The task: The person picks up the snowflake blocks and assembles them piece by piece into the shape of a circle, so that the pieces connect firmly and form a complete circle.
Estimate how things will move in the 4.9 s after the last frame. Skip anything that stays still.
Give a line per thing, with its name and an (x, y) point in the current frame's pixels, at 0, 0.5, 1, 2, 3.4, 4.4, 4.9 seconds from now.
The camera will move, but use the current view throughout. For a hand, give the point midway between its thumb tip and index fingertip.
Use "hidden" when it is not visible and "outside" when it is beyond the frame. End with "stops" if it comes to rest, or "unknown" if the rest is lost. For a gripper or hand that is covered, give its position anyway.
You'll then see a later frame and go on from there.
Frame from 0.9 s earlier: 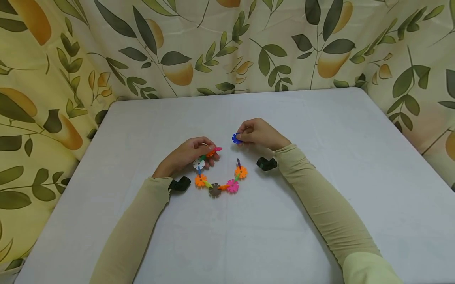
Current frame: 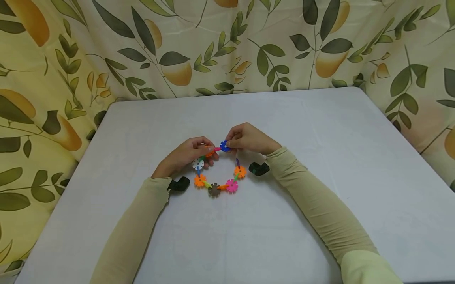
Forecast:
blue snowflake block: (225, 146) (222, 146) (221, 146) (216, 139) (221, 147) (221, 151) (220, 151)
multicolored snowflake block ring: (217, 174) (217, 174) (217, 174) (226, 165) (228, 168) (226, 172) (224, 171)
right hand: (235, 144) (232, 145) (231, 144) (247, 148) (239, 149) (237, 153) (235, 152)

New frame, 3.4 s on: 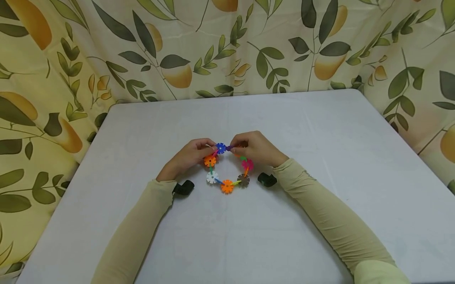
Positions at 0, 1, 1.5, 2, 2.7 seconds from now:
blue snowflake block: (221, 148) (221, 152) (220, 152) (234, 133) (243, 123)
multicolored snowflake block ring: (227, 170) (226, 173) (224, 173) (229, 151) (232, 136)
left hand: (225, 150) (227, 151) (226, 151) (218, 143) (212, 127)
right hand: (239, 151) (237, 154) (235, 154) (248, 138) (255, 127)

